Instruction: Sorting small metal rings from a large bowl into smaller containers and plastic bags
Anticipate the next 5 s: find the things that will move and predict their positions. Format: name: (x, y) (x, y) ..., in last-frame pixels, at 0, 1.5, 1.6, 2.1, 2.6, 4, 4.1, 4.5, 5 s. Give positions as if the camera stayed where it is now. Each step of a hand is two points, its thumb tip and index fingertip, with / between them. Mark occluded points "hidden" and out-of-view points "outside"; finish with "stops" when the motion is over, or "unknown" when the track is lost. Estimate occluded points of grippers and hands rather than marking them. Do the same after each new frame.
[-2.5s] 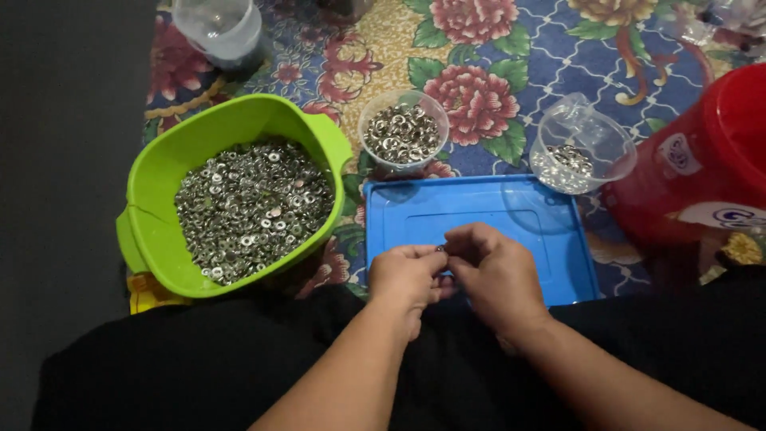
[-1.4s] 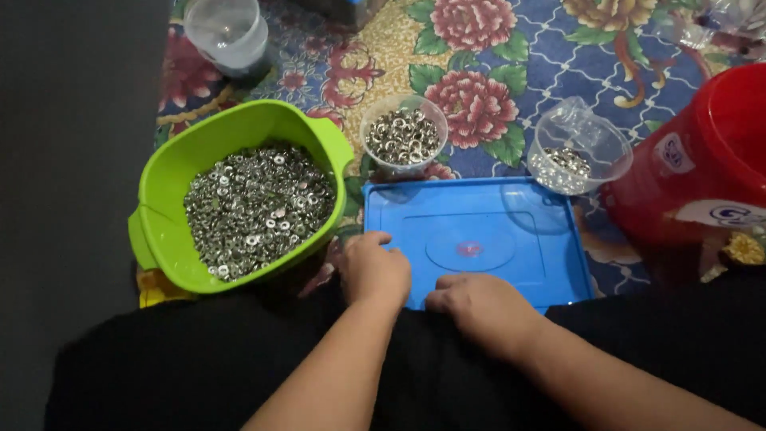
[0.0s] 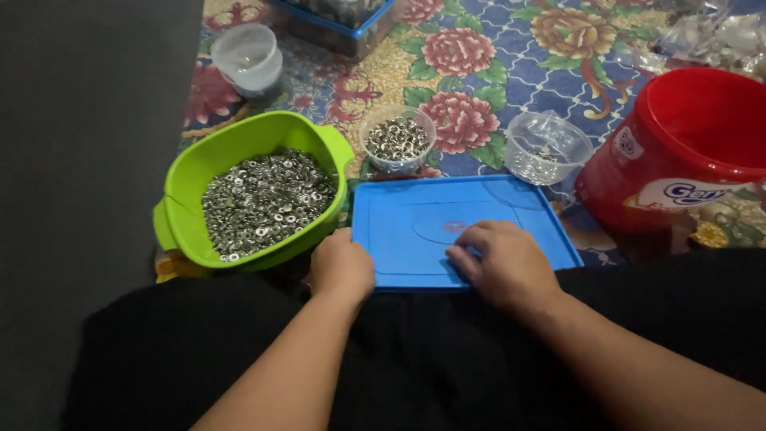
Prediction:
blue plastic lid: (457, 230) (366, 148) (347, 139) (214, 148) (105, 209) (90, 263) (79, 260) (62, 249) (83, 255)
clear cup full of metal rings: (396, 141) (396, 141) (396, 141) (396, 141) (396, 141) (380, 140) (380, 141) (393, 160) (473, 167)
yellow pack of plastic bags: (177, 267) (177, 267) (177, 267) hidden hidden hidden hidden (154, 243) (133, 210)
left hand: (349, 248)/(353, 231) (267, 209)/(257, 204) (264, 212)/(251, 207) (190, 243)/(195, 231) (170, 279)/(173, 289) (172, 282)/(164, 284) (164, 277)/(154, 278) (153, 252)/(134, 252) (180, 239)/(103, 219)
right hand: (454, 254)/(460, 251) (479, 193)/(505, 156) (466, 201)/(496, 157) (432, 236)/(445, 197) (426, 242)/(437, 205) (405, 214)/(403, 180) (406, 215)/(403, 180) (423, 242)/(422, 202) (467, 249)/(487, 208)

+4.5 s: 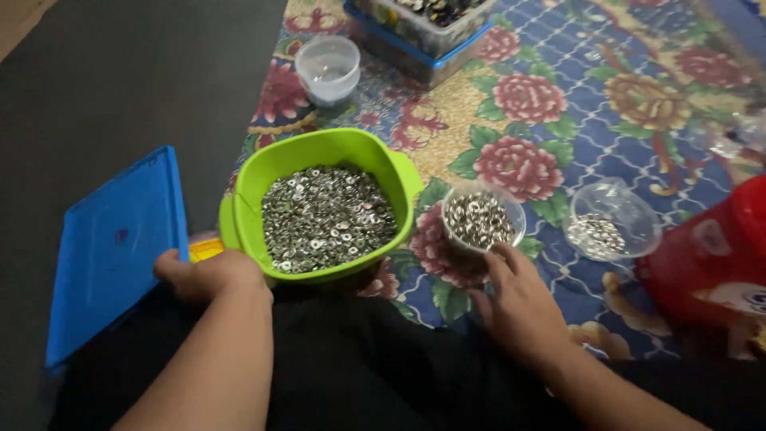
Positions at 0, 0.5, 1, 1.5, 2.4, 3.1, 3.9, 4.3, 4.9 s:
blue plastic lid: (120, 243) (141, 251) stops
clear cup full of metal rings: (482, 220) (561, 245) (567, 255) (576, 266) stops
yellow pack of plastic bags: (206, 248) (195, 213) (433, 211) (549, 294) (459, 292) stops
small clear plastic bag: hidden hidden hidden hidden (503, 301) (499, 273) (524, 250) (524, 266) (505, 279)
left hand: (202, 257)/(181, 252) (231, 248)/(163, 216) (403, 242)/(389, 200) (471, 298)/(491, 264) (485, 318)/(511, 255) (494, 327)/(464, 245) (500, 238)/(485, 237) (496, 272)/(489, 255) (484, 266)/(470, 262)
right hand: (474, 298)/(481, 256) (519, 314)/(546, 276) (523, 314)/(540, 276) (541, 294)/(537, 267) (493, 313)/(499, 308) (542, 270)/(543, 264) (571, 244)/(564, 241) (563, 250)/(554, 245) (535, 260)/(527, 251)

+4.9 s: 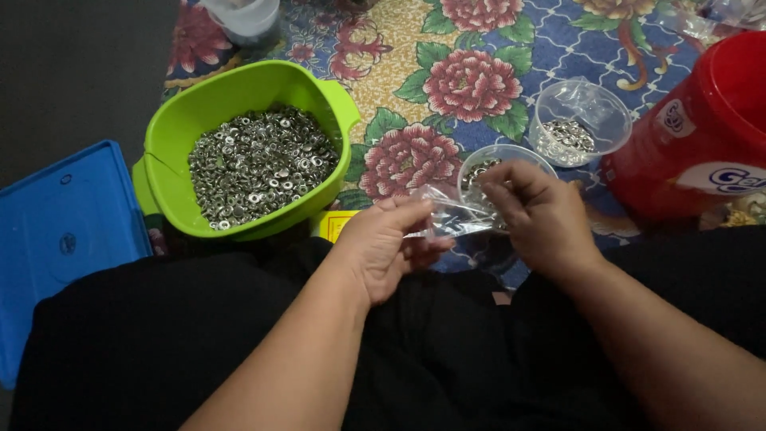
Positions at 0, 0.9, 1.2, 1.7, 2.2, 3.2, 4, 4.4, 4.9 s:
small clear plastic bag: (457, 215) (428, 221) (435, 220) (434, 214) (435, 207) (454, 229) (440, 203) (447, 191) (458, 191)
left hand: (432, 205)/(420, 204) (440, 204)/(427, 214) (443, 209)/(437, 215) (429, 230)/(425, 239) (430, 234)/(427, 222) (455, 260)/(450, 188) (455, 222)/(433, 175) (459, 213)/(438, 172) (467, 208)/(450, 174)
right hand: (487, 192)/(478, 183) (429, 231)/(432, 215) (439, 220)/(436, 224) (452, 218)/(454, 210) (461, 221)/(450, 210) (457, 216)/(459, 206) (500, 202)/(501, 188) (495, 177)/(502, 178) (506, 161)/(499, 166)

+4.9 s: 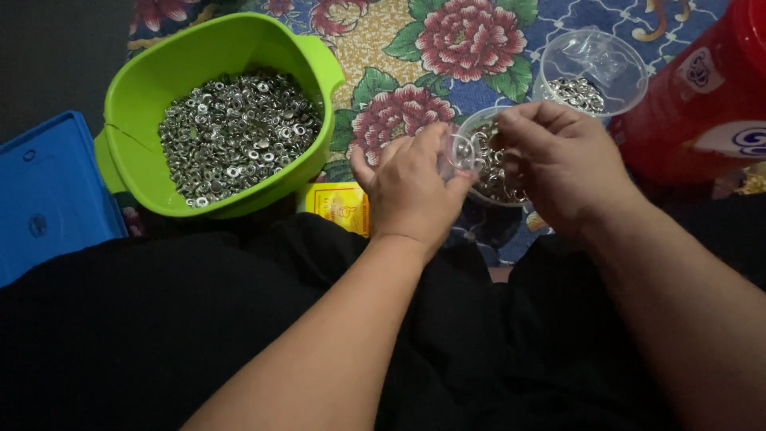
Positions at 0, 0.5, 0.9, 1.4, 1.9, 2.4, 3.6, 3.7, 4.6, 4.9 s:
small clear plastic bag: (457, 156) (468, 147) (469, 136) (458, 170) (457, 172) (453, 165) (459, 173) (457, 177) (461, 186) (444, 152)
left hand: (467, 174)/(448, 137) (476, 166)/(453, 93) (443, 140)/(442, 130) (474, 201)/(447, 106) (475, 205)/(441, 127) (474, 186)/(445, 132) (457, 153)/(458, 155) (469, 153)/(463, 156) (439, 165)/(445, 167) (436, 155)/(430, 165)
right hand: (511, 119)/(503, 125) (494, 136)/(490, 140) (501, 119)/(492, 121) (468, 165)/(465, 157) (459, 151)/(474, 165) (472, 146)/(464, 155) (460, 157)/(458, 162) (462, 159)/(459, 173) (465, 170)/(457, 160) (484, 152)/(471, 138)

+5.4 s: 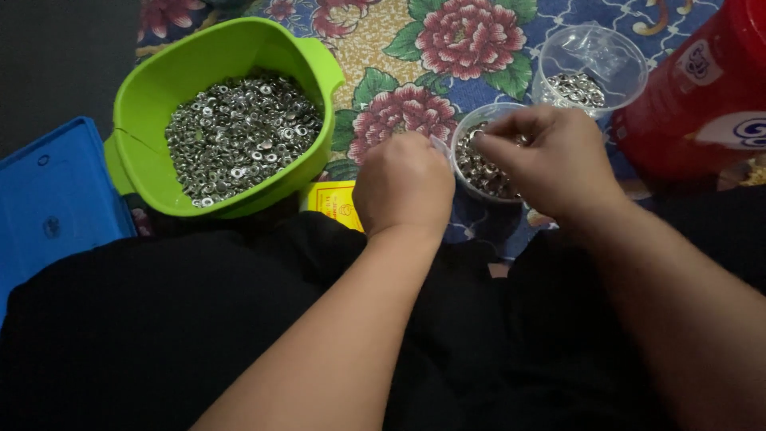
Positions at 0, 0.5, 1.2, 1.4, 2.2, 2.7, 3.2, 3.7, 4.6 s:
small clear plastic bag: (440, 148) (463, 161) (431, 147) (447, 151) (421, 145) (433, 149) (442, 148) (452, 147) (443, 138)
left hand: (424, 151)/(429, 160) (444, 161)/(452, 173) (420, 154)/(422, 161) (433, 159)/(438, 167) (405, 143)/(407, 152) (415, 155)/(430, 160) (424, 156)/(431, 155) (449, 163)/(455, 160) (422, 150)/(428, 143)
right hand: (479, 152)/(483, 145) (471, 168)/(472, 157) (491, 166)/(487, 152) (462, 157)/(456, 138) (500, 188)/(495, 178) (503, 168)/(502, 161) (509, 204)/(508, 189) (468, 153)/(464, 148) (481, 177)/(490, 166)

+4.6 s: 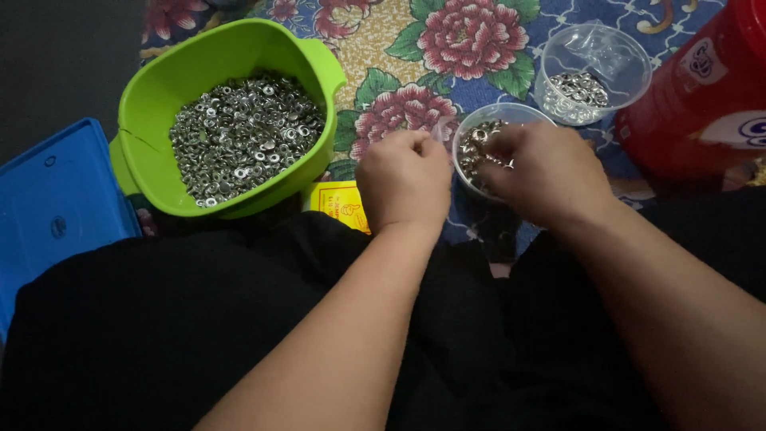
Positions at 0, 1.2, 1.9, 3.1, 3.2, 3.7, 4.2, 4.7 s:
small clear plastic bag: (443, 132) (452, 144) (450, 124) (445, 127) (447, 127) (453, 131) (425, 130) (407, 140)
left hand: (422, 144)/(428, 137) (442, 144)/(446, 137) (446, 129)/(451, 132) (404, 130)/(404, 122) (405, 129)/(407, 121) (407, 132)/(407, 124) (461, 131)/(487, 136) (424, 131)/(420, 149)
right hand: (483, 171)/(491, 160) (467, 143)/(457, 141) (473, 148)/(466, 135) (499, 137)/(487, 115) (495, 129)/(487, 117) (496, 131)/(497, 128) (481, 123)/(475, 121) (505, 181)/(503, 166)

